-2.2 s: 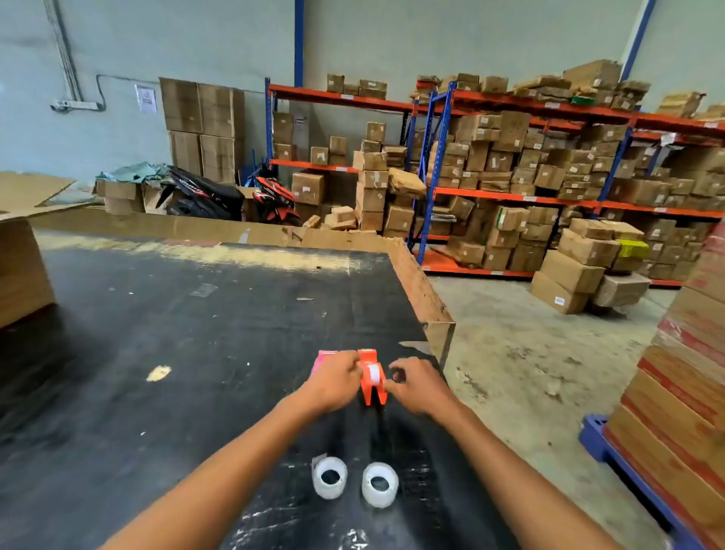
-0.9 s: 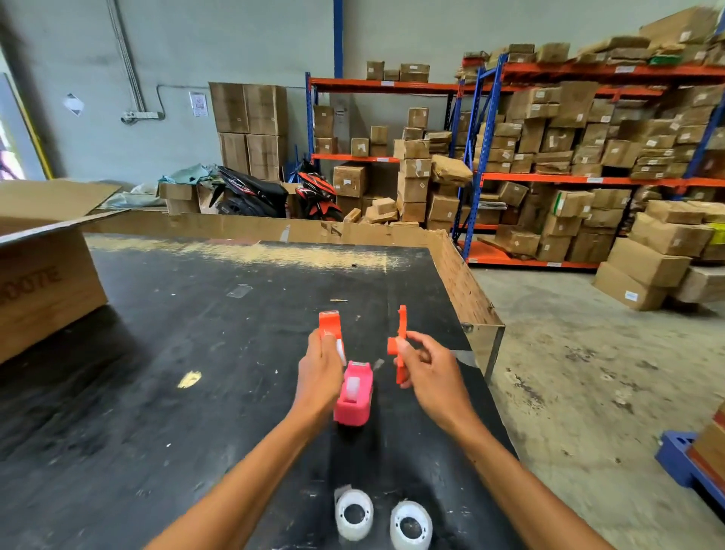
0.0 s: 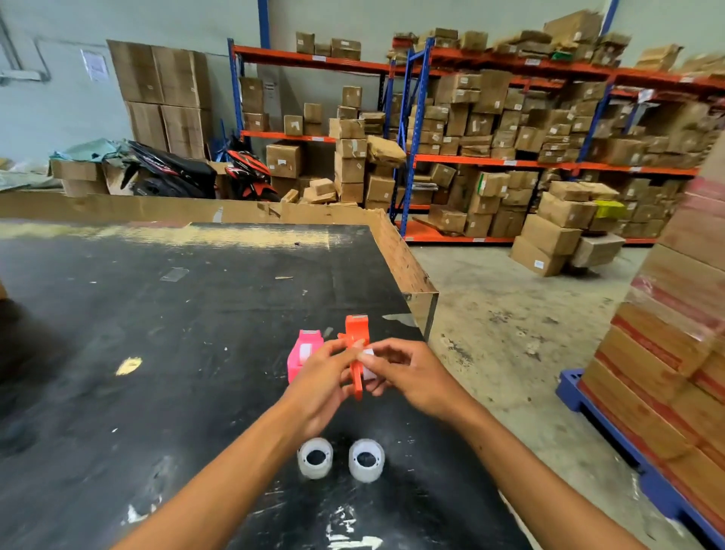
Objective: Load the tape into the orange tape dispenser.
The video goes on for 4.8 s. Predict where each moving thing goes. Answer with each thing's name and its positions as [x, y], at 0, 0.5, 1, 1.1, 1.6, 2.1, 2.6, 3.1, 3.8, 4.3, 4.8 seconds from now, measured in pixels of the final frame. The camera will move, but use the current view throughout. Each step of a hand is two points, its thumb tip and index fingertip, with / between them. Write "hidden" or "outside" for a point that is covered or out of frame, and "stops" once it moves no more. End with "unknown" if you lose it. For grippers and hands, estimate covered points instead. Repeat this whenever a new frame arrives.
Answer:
orange tape dispenser body: [357, 352] [330, 397] [282, 427] [277, 426] [296, 412] [297, 350] [294, 353] [322, 361] [308, 357] [327, 345] [326, 341]
orange dispenser side cover: [352, 339] [352, 356] [352, 356] [352, 356] [352, 356] [358, 357] [340, 343] [344, 360] [330, 364] [346, 349] [342, 346]
empty white tape core: [368, 364] [423, 458] hidden hidden hidden [426, 465] stops
clear tape roll: [366, 459] [366, 459] [322, 424] [319, 425] [320, 419] [310, 359] [304, 362] [329, 372] [314, 375] [331, 360] [329, 358]
left hand: [367, 344]/[372, 343] [336, 389]/[337, 379] [285, 410]/[298, 410] [278, 415]/[298, 409] [297, 405]/[316, 403] [294, 337]/[308, 342] [292, 343]/[302, 344] [319, 349]/[332, 352] [302, 348]/[324, 345] [321, 335]/[334, 326] [319, 331]/[337, 321]
right hand: [360, 357]/[356, 354] [394, 473]/[405, 432] [312, 442]/[326, 390] [309, 441]/[320, 388] [311, 434]/[322, 380] [346, 325]/[349, 340] [338, 338]/[333, 330] [341, 359]/[333, 338] [325, 371]/[311, 356] [342, 354]/[340, 328] [341, 354]/[331, 335]

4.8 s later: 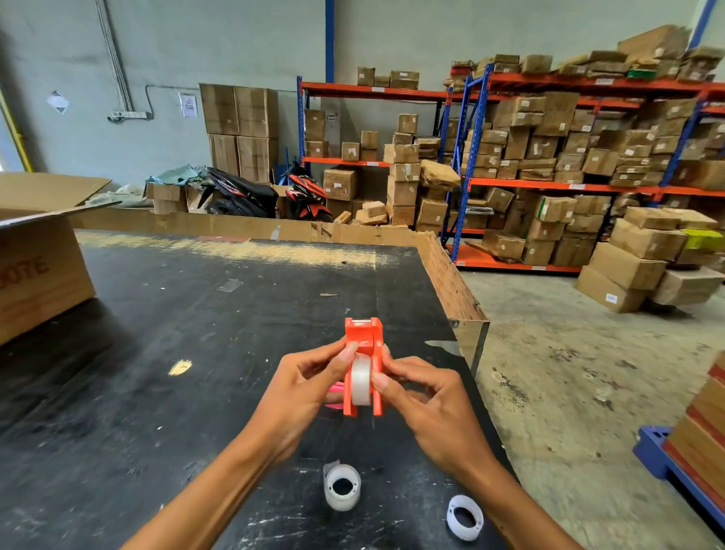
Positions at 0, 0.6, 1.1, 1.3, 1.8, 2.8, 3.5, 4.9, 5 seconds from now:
orange tape dispenser body: [359, 362] [362, 353] [364, 345] [368, 346] [364, 340] [347, 322] [358, 325] [360, 359] [359, 358]
orange dispenser side cover: [377, 369] [382, 360] [379, 354] [384, 355] [379, 353] [367, 334] [377, 336] [382, 368] [379, 367]
clear tape roll: [361, 380] [364, 371] [360, 366] [367, 367] [362, 363] [354, 340] [364, 344] [369, 378] [367, 379]
left hand: [352, 350]/[372, 342] [354, 341]/[369, 331] [355, 335]/[375, 324] [360, 337]/[378, 320] [356, 336]/[366, 308] [339, 314]/[354, 302] [350, 318]/[359, 305] [360, 350]/[369, 322] [361, 346]/[369, 322]
right hand: [374, 378]/[364, 356] [379, 352]/[374, 325] [382, 347]/[371, 322] [384, 327]/[383, 298] [380, 326]/[379, 300] [364, 334]/[355, 315] [368, 339]/[368, 311] [381, 310]/[379, 312] [379, 313]/[378, 315]

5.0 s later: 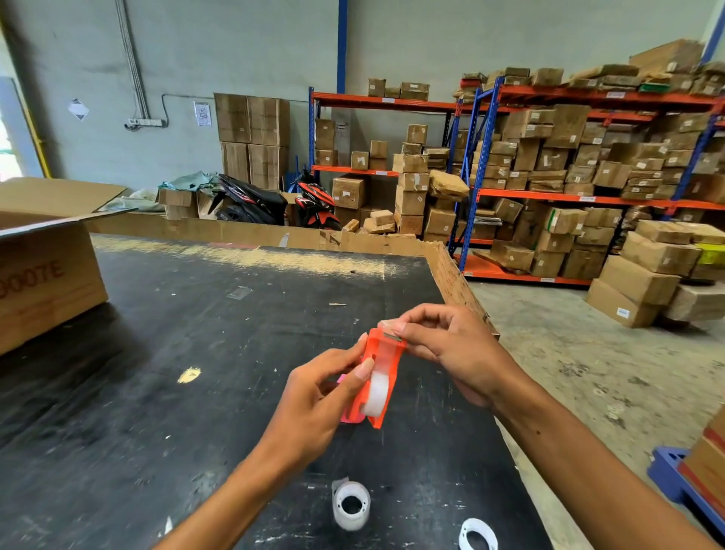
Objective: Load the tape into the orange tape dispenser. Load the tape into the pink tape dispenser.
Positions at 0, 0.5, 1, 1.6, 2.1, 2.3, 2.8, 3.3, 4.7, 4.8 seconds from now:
orange tape dispenser body: [373, 375] [397, 368] [414, 380] [406, 379] [383, 378] stops
orange dispenser side cover: [391, 382] [412, 373] [423, 386] [418, 388] [409, 391] stops
clear tape roll: [377, 394] [397, 378] [409, 390] [412, 391] [419, 387] stops
clear tape roll: [350, 505] [350, 505] [350, 505] [350, 505] [350, 505] [350, 505] [350, 505] [350, 505] [350, 478] [339, 454]
empty white tape core: hidden hidden [351, 384] [351, 384] [347, 382] [345, 378] [365, 376] [356, 417] [346, 539] [345, 549]
small clear plastic spindle: hidden hidden hidden hidden hidden hidden [371, 379] [361, 417] [290, 454] [288, 452]
left hand: [374, 362]/[382, 337] [392, 350]/[398, 342] [405, 384]/[414, 387] [388, 381]/[397, 386] [363, 415]/[347, 406] [364, 412]/[342, 400] [346, 377]/[353, 369] [362, 404]/[373, 433] [284, 450]/[294, 445] [283, 446]/[293, 442]
right hand: [392, 328]/[392, 330] [422, 328]/[406, 339] [423, 377]/[415, 385] [420, 368]/[416, 364] [344, 390]/[339, 387] [354, 392]/[349, 392] [366, 394]/[358, 362] [349, 428]/[351, 397] [324, 493]/[339, 478] [321, 467]/[327, 447]

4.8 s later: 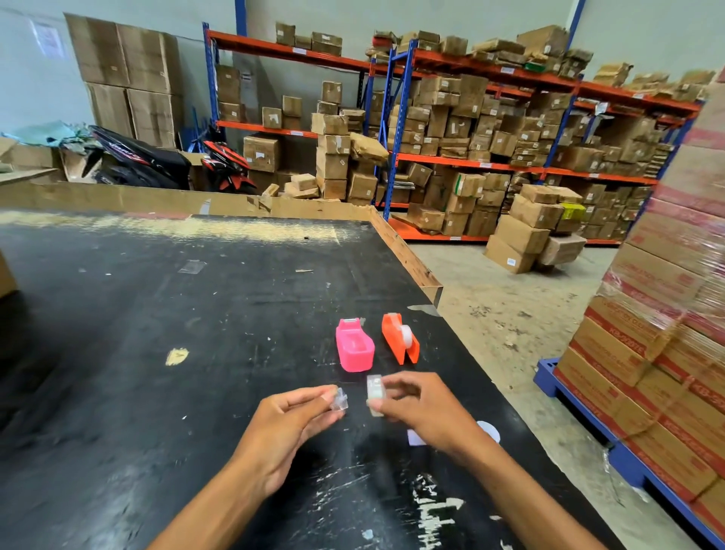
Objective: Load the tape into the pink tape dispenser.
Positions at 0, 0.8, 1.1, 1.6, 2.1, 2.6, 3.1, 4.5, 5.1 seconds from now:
clear tape roll: [375, 395] [373, 386] [367, 380] [366, 363] [373, 363] [374, 339] [359, 336] [357, 339] [354, 341]
small clear plastic spindle: [339, 399] [364, 387] [364, 380] [366, 363] [373, 364] [375, 339] [361, 335] hidden hidden
left hand: [334, 396]/[341, 390] [360, 384]/[378, 377] [347, 387]/[382, 380] [370, 368]/[361, 351] [381, 365]/[377, 341] [390, 348]/[376, 326] [372, 355]/[353, 333] [364, 344]/[348, 330] [361, 348]/[347, 331]
right hand: [369, 406]/[368, 390] [370, 406]/[370, 362] [361, 400]/[367, 361] [371, 375]/[369, 341] [375, 349]/[374, 347] [378, 329]/[380, 333] [359, 323]/[361, 325] [350, 323]/[356, 326] [346, 320]/[349, 319]

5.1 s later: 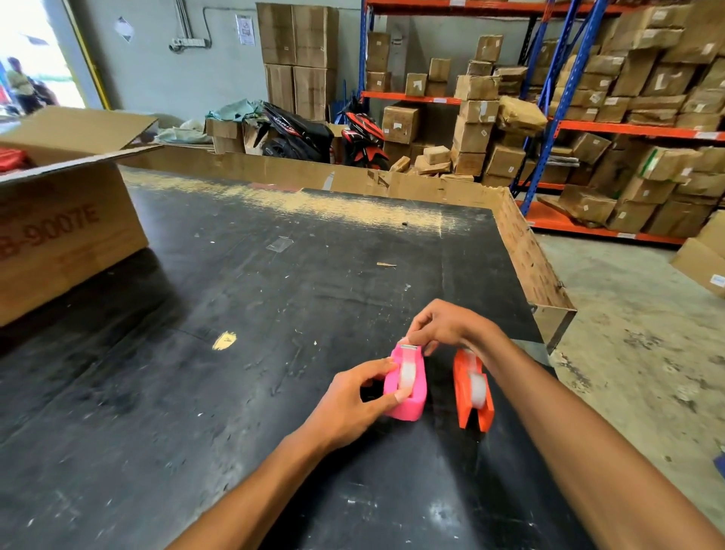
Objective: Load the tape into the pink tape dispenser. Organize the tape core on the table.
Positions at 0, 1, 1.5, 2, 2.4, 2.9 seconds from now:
empty white tape core: outside outside outside outside [379, 473] [346, 390]
empty white tape core: outside outside outside outside [283, 439] [299, 378]
left hand: [406, 393]/[398, 362] [394, 375]/[376, 333] outside/[439, 486] outside [295, 451]/[303, 414] [307, 384]/[310, 351]
right hand: [405, 344]/[406, 346] [439, 343]/[439, 344] [521, 542]/[522, 516] outside [371, 490]/[370, 451] [344, 386]/[344, 368]

